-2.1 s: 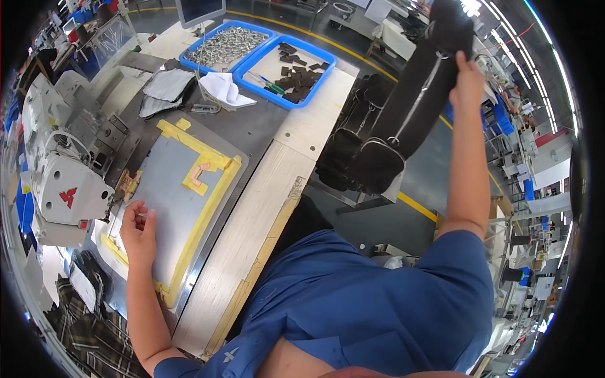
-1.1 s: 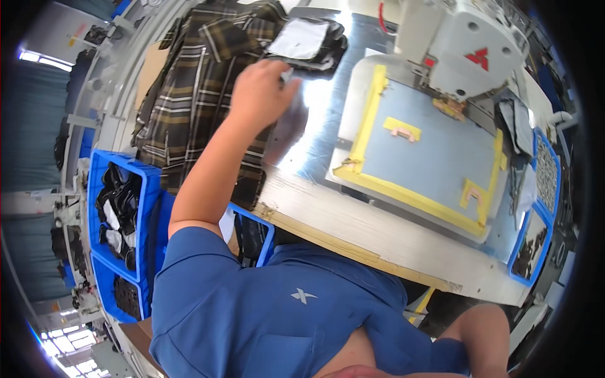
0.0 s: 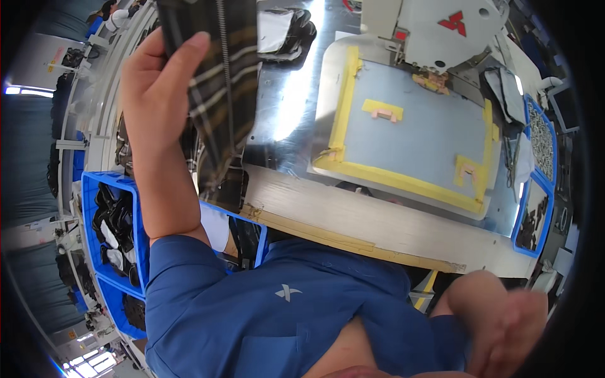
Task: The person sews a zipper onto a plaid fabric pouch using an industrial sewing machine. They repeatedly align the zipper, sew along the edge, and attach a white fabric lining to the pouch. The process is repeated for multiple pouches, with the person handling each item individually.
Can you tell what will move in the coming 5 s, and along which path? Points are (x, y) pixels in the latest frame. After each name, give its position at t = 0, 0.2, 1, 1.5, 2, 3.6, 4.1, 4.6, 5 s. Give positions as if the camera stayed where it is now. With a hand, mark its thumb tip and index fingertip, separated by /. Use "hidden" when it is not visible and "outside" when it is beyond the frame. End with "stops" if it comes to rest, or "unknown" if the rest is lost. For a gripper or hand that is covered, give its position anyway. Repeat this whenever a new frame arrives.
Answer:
plaid and dark fabric zipper panel: (219, 80) (392, 86) (416, 98) (411, 197) (422, 124) (445, 166) (438, 153) (425, 166) (416, 172)
left hand: (202, 32)/(212, 26) (392, 103)/(398, 90) (403, 60)/(403, 39) (386, 198)/(410, 180) (436, 98)/(439, 70) (402, 191)/(418, 194) (416, 184)/(411, 195) (415, 172)/(413, 185) (415, 195)/(420, 214)
right hand: (477, 364)/(510, 308) (387, 247)/(433, 134) (432, 156)/(428, 136) (429, 240)/(433, 216) (422, 190)/(413, 163) (429, 178)/(446, 140) (431, 165)/(442, 121) (453, 176)/(455, 160) (444, 189)/(447, 180)

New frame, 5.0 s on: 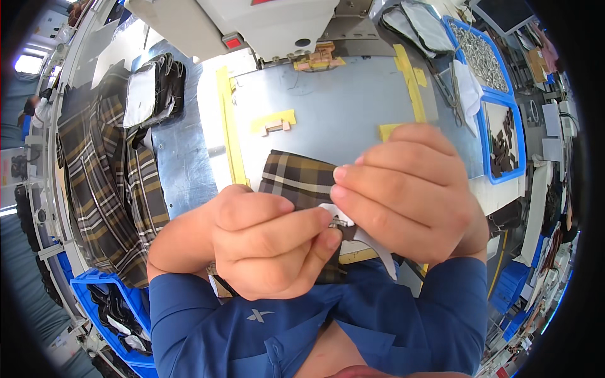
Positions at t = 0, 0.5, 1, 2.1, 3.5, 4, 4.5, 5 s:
plaid and dark fabric zipper panel: (312, 194) (321, 210) (311, 205) (316, 211) (336, 155) (334, 150) (337, 152) (336, 158)
left hand: (317, 222)/(324, 249) (310, 208)/(306, 212) (286, 240)/(285, 213) (315, 227)/(318, 222) (333, 145)/(321, 84) (331, 148)/(323, 86) (332, 148)/(325, 89) (319, 146)/(318, 85)
right hand: (353, 200)/(345, 196) (346, 200)/(344, 193) (355, 223)/(350, 215) (358, 230)/(355, 225) (332, 81)/(347, 81) (338, 108)/(342, 82) (334, 120)/(336, 90) (481, 97)/(484, 99)

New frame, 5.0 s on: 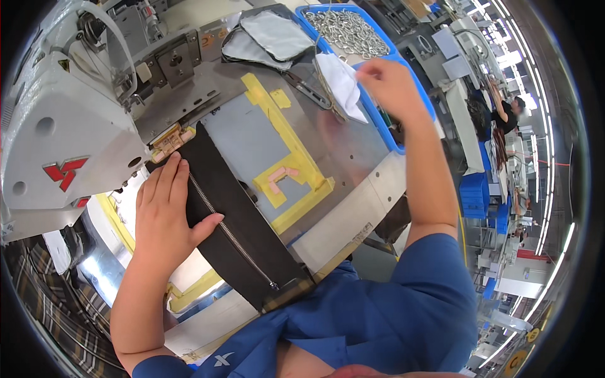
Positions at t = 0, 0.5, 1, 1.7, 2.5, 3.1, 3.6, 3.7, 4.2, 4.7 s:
plaid and dark fabric zipper panel: (232, 222) (231, 224) (230, 224) (226, 224) (226, 221) (217, 226) (214, 230) (214, 230) (214, 230) (209, 235)
small dark fabric tab: hidden (396, 92) (182, 142) (191, 164) (189, 160) hidden hidden hidden hidden hidden
left hand: (212, 217)/(182, 162) (211, 216)/(182, 161) (224, 215)/(203, 177) (224, 217)/(201, 183) (215, 212)/(190, 170) (206, 209)/(176, 177) (198, 213)/(169, 177) (198, 214)/(169, 177) (198, 211)/(168, 177) (196, 216)/(164, 179)
right hand: (359, 77)/(363, 76) (398, 89)/(402, 86) (192, 139)/(185, 132) (206, 161)/(191, 156) (203, 163)/(195, 158) (201, 175)/(188, 163) (193, 170)/(181, 163) (192, 170)/(184, 163) (193, 171)/(177, 160) (189, 184)/(173, 169)

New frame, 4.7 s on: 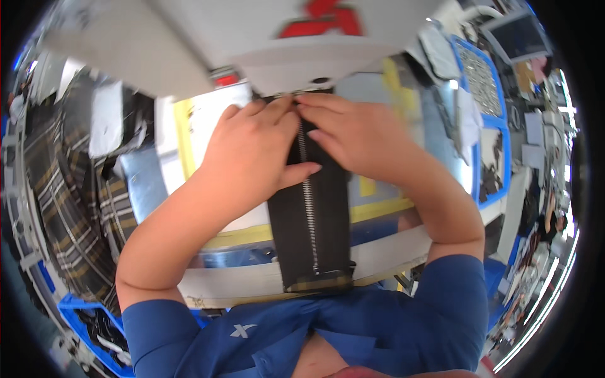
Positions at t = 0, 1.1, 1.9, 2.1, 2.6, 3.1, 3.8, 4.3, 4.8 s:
plaid and dark fabric zipper panel: (308, 194) (335, 187) (334, 189) (336, 189) (336, 187) (336, 187) (334, 189) (328, 190) (312, 188)
left hand: (302, 168)/(288, 115) (323, 175)/(326, 141) (326, 176)/(326, 123) (326, 178)/(325, 124) (327, 176)/(325, 119) (328, 174)/(327, 117) (320, 170)/(321, 116) (315, 161)/(312, 112) (300, 155)/(294, 107)
right hand: (316, 134)/(305, 111) (478, 70)/(481, 72) (346, 115)/(336, 108) (346, 115)/(336, 109) (333, 92)/(336, 91) (344, 110)/(338, 99) (337, 117)/(336, 105) (325, 110)/(325, 99) (312, 108)/(309, 95)

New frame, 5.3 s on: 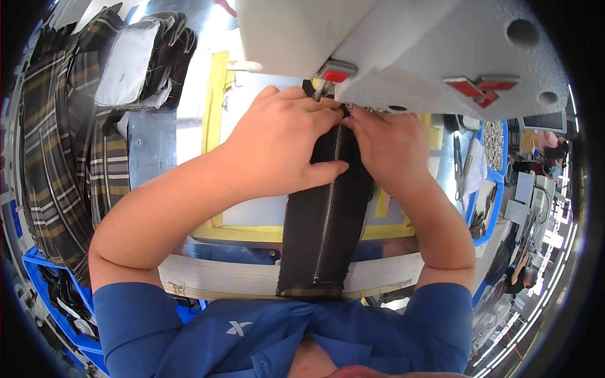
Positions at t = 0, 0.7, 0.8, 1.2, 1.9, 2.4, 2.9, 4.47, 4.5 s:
white-lined zipper pocket piece: (128, 65) (128, 65) (128, 65) (128, 65) (128, 65) (128, 65) (128, 65) (324, 181) (325, 182)
left hand: (332, 164)/(336, 114) (335, 182)/(340, 115) (335, 181)/(339, 113) (333, 194)/(331, 110) (332, 190)/(335, 104) (330, 191)/(336, 104) (331, 190)/(338, 105) (308, 141)/(313, 123) (307, 140)/(311, 123)
right hand: (351, 122)/(351, 111) (343, 148)/(353, 113) (338, 152)/(354, 113) (326, 168)/(355, 110) (332, 160)/(354, 105) (331, 162)/(353, 107) (328, 164)/(353, 108) (356, 153)/(358, 134) (358, 152)/(360, 135)

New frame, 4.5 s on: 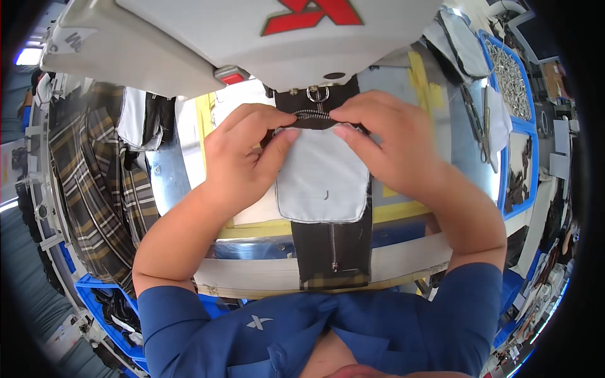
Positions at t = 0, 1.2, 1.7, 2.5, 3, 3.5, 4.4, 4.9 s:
white-lined zipper pocket piece: (322, 170) (324, 185) (325, 185) (325, 186) (324, 176) (325, 140) (322, 131) (332, 129)
left hand: (290, 134)/(286, 117) (308, 152)/(308, 142) (309, 148)/(308, 140) (309, 146)/(308, 142) (301, 127)/(291, 127) (290, 91)/(271, 82) (283, 90)/(276, 74) (289, 92)/(276, 75)
right hand: (344, 133)/(339, 116) (333, 152)/(337, 140) (332, 147)/(338, 136) (336, 143)/(338, 140) (334, 122)/(339, 121) (333, 82)/(346, 85) (325, 76)/(337, 74) (337, 78)/(354, 79)

